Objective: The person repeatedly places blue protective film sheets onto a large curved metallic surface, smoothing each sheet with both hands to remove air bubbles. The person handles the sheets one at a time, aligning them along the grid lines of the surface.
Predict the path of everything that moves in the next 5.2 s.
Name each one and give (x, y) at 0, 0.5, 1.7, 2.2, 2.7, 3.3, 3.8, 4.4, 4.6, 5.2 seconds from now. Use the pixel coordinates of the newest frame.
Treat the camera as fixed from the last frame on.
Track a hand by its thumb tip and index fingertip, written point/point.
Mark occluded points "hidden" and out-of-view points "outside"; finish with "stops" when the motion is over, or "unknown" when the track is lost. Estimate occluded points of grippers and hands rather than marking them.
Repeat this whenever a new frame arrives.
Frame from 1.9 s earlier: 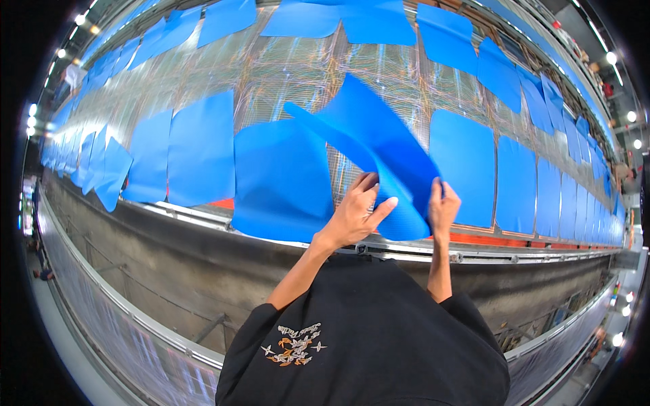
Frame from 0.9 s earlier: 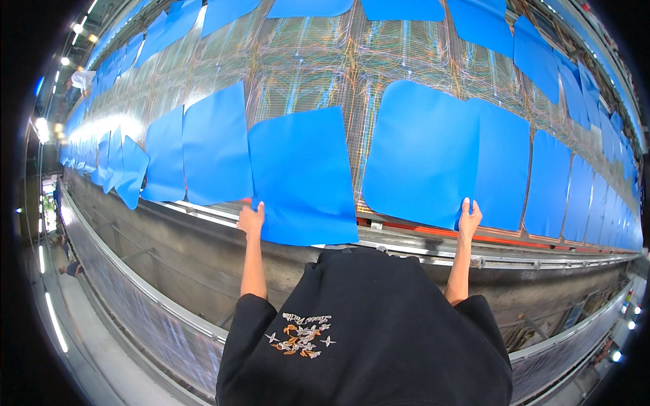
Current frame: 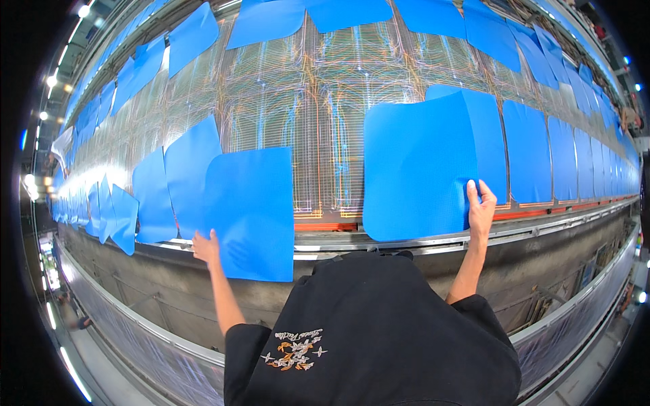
blue film sheet: (419, 167) (462, 164) (371, 143) stops
left hand: (209, 228)/(199, 232) (370, 172)/(384, 178) (323, 180)/(320, 182) stops
right hand: (469, 181)/(467, 190) (521, 132)/(516, 127) (424, 173)/(426, 176) stops

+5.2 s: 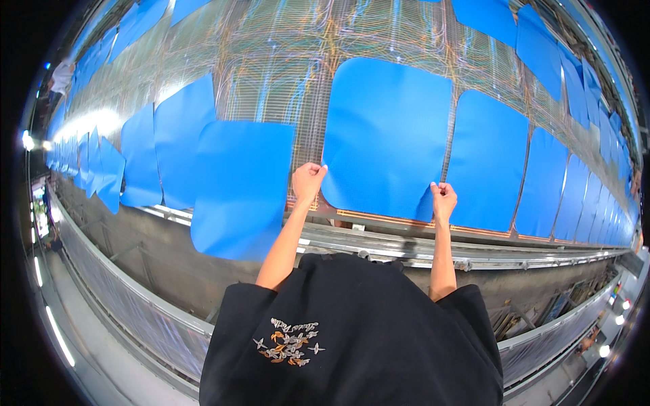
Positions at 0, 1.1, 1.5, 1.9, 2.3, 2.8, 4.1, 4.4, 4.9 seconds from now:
blue film sheet: (388, 138) (388, 134) (387, 135) (387, 138) (385, 135) (385, 141) (403, 141) (390, 141) (388, 140)
left hand: (327, 169)/(318, 170) (374, 79)/(364, 61) (396, 105)/(405, 85) (383, 110)/(372, 87) (366, 189)/(369, 166) (387, 108)/(369, 87) (383, 188)/(373, 201) (352, 194)/(343, 209) (364, 188)/(362, 196)
right hand: (434, 183)/(437, 187) (395, 82)/(400, 64) (400, 134)/(413, 117) (395, 216)/(415, 202) (386, 161)/(392, 138) (414, 100)/(430, 86) (415, 160)/(427, 143) (394, 143)/(407, 120) (328, 222)/(327, 197)

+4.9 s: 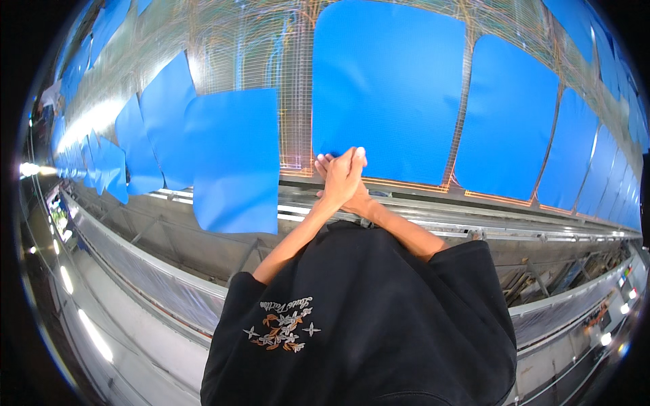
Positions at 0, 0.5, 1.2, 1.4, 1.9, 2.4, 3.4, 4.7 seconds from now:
blue film sheet: (235, 159) (235, 159) (235, 159) (235, 159) (235, 159) (235, 159) (234, 155) (201, 230)
blue film sheet: (165, 119) (165, 119) (165, 119) (165, 119) (165, 119) (165, 119) (165, 119) (150, 147)
left hand: (359, 152)/(360, 160) (377, 61)/(371, 36) (367, 115)/(348, 88) (366, 110)/(343, 84) (371, 61)/(352, 33) (357, 79)/(335, 54) (198, 177)/(200, 174) (147, 172)/(133, 175)
right hand: (326, 188)/(322, 161) (409, 79)/(429, 55) (416, 79)/(445, 63) unknown

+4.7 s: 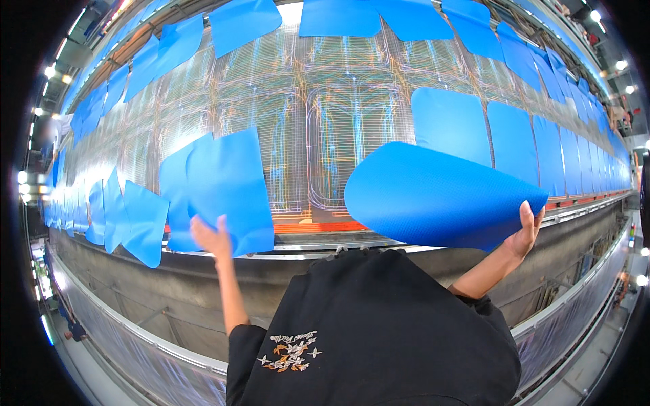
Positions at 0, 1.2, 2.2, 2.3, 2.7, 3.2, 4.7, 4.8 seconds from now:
blue film sheet: (442, 195) (362, 133) (359, 148) stops
left hand: (225, 217)/(202, 217) (308, 164)/(309, 169) (314, 193)/(310, 197) stops
right hand: (525, 207)/(531, 194) (417, 140)/(418, 143) (406, 165)/(411, 171) (406, 165)/(411, 171) (405, 166)/(410, 171) (403, 161)/(411, 167) (408, 144)/(412, 146) (408, 143)/(412, 146)

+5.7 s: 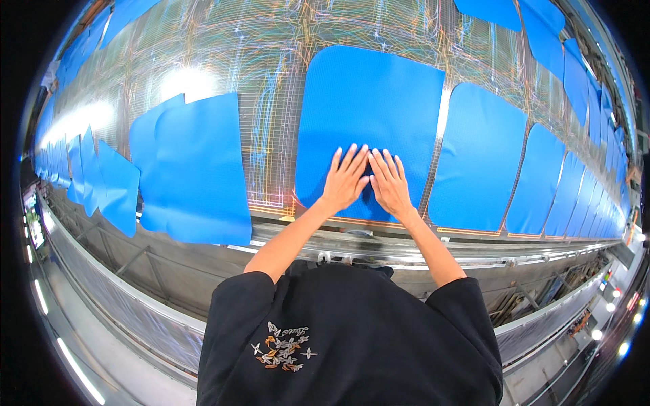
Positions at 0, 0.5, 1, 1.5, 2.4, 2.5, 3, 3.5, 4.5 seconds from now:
blue film sheet: (369, 132) (379, 105) (380, 98) (381, 111) (367, 112) (371, 113) (142, 179) stops
blue film sheet: (201, 170) (201, 170) (201, 170) (201, 170) (201, 170) (201, 170) (201, 170) (201, 170) (198, 186)
blue film sheet: (144, 152) (144, 152) (144, 152) (144, 152) (144, 152) (144, 152) (144, 152) (144, 152) (165, 163)
left hand: (368, 179)/(369, 155) (353, 95)/(341, 70) (372, 86)/(373, 59) (366, 85)/(368, 65) (351, 101)/(347, 77) (352, 99)/(345, 75) (332, 190)/(317, 169) (297, 199)/(293, 191) (148, 213)/(149, 214)
right hand: (374, 175)/(376, 154) (375, 109)/(381, 84) (379, 95)/(373, 70) (361, 110)/(368, 86) (397, 79)/(410, 61) (400, 75)/(413, 58) (387, 199)/(412, 186) (387, 197)/(401, 187) (257, 201)/(271, 204)

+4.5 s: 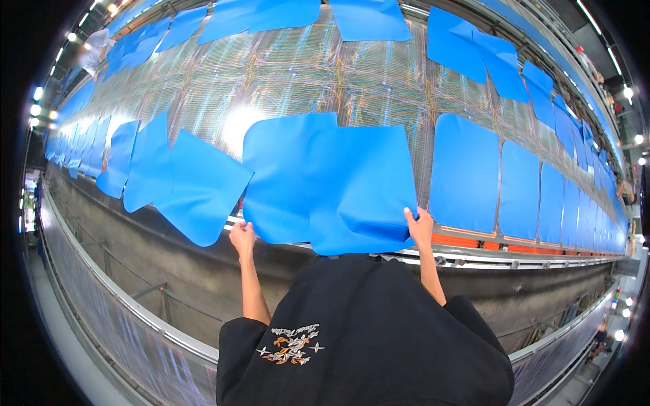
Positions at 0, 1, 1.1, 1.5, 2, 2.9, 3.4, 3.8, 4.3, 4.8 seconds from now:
blue film sheet: (363, 190) (450, 178) (449, 175) (445, 167) (464, 198) (450, 179) (433, 84) (392, 140) (387, 150) (386, 151)
blue film sheet: (279, 175) (311, 146) (315, 142) (249, 76) (253, 135) (245, 164) stops
left hand: (248, 219)/(246, 222) (275, 95)/(271, 104) (287, 90)/(282, 98) outside (163, 137)/(160, 131) (367, 152)/(371, 157) (372, 44)/(372, 52) (342, 152)/(338, 157) (335, 169)/(331, 173) (333, 169)/(329, 174)
right hand: (411, 210)/(416, 215) (478, 209)/(476, 223) (479, 206)/(477, 220) (480, 198)/(478, 214) (496, 219)/(492, 235) (538, 197)/(530, 205) (506, 110)/(503, 110) (437, 168)/(439, 170) (427, 182)/(429, 183) (424, 183)/(428, 185)

